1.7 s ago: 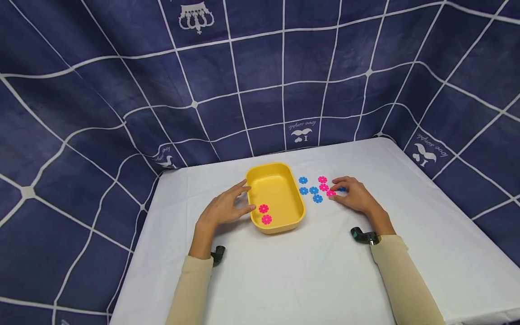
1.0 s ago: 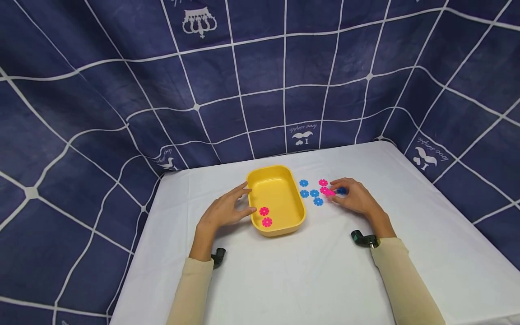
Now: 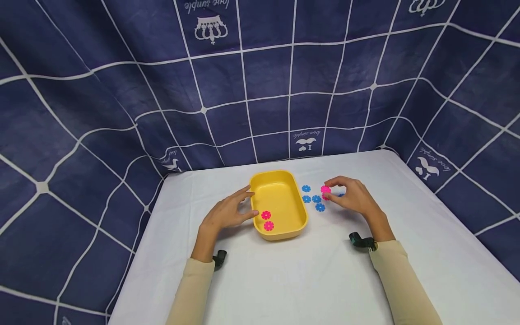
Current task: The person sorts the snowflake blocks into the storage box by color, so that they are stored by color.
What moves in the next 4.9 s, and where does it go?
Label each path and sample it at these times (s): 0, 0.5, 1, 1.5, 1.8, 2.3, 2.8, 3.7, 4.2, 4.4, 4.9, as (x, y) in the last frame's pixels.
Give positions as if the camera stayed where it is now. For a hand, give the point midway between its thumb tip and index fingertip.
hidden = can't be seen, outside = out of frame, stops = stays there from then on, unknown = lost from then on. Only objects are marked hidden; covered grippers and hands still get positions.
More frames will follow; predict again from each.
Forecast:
pink snowflake block: (326, 190) (322, 182) (312, 184) (294, 183) (284, 182) (270, 182) (263, 181) (259, 192) (260, 199) (261, 202) (262, 204)
right hand: (324, 191) (320, 184) (311, 185) (291, 183) (281, 183) (268, 183) (259, 183) (257, 195) (257, 203) stops

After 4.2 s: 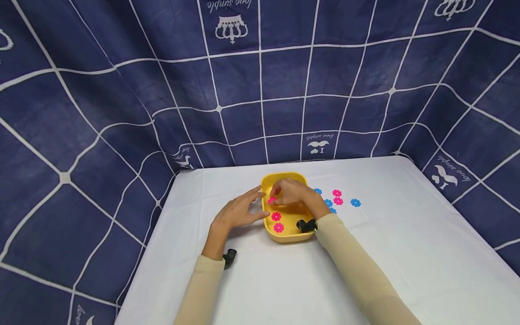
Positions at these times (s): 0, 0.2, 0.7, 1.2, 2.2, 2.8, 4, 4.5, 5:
right hand: (269, 204) (270, 206) (271, 208) (270, 208) (267, 198) (266, 191) (276, 185) (292, 182) (307, 182)

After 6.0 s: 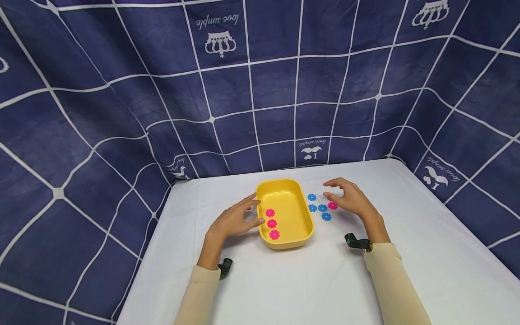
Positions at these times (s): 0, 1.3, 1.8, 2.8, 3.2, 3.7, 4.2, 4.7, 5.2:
pink snowflake block: (332, 205) (332, 205) (332, 205) (332, 205) (332, 204) (332, 204) (333, 200) (334, 195) (335, 191)
right hand: (323, 191) (336, 193) (336, 201) (334, 207) (334, 207) (333, 207) (335, 204) (336, 198) (337, 192)

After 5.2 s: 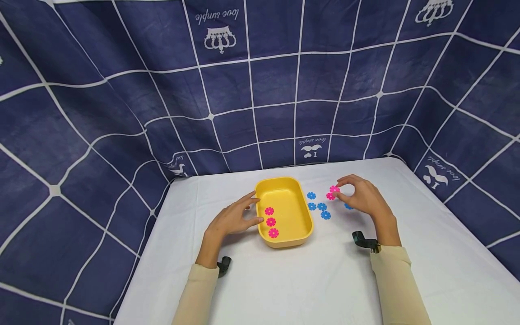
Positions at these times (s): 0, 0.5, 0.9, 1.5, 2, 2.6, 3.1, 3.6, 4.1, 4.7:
pink snowflake block: (335, 190) (334, 189) (333, 188) (319, 186) (305, 184) (290, 183) (278, 182) (269, 184) (267, 186) (264, 193)
right hand: (337, 191) (337, 190) (335, 191) (319, 187) (305, 185) (290, 183) (277, 185) (269, 185) (267, 188) (264, 195)

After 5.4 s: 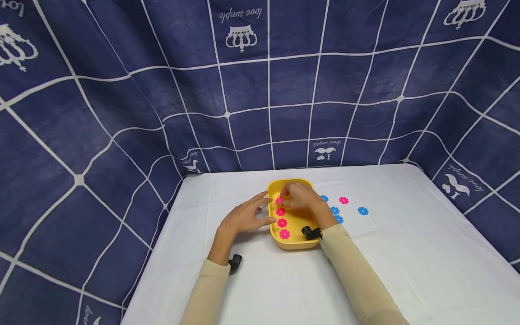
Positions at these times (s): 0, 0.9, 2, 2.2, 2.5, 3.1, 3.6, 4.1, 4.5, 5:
right hand: (279, 203) (279, 205) (276, 199) (276, 196) (277, 192) (279, 187) (290, 185) (306, 182) (320, 183) (334, 185)

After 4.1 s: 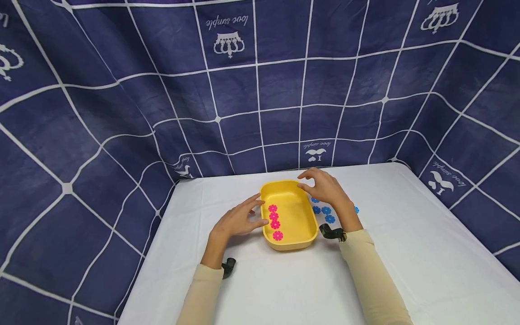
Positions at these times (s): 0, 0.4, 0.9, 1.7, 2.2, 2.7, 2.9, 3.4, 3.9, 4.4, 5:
right hand: (296, 183) (310, 184) (325, 185) (336, 188) (338, 188) (337, 195) (336, 198) stops

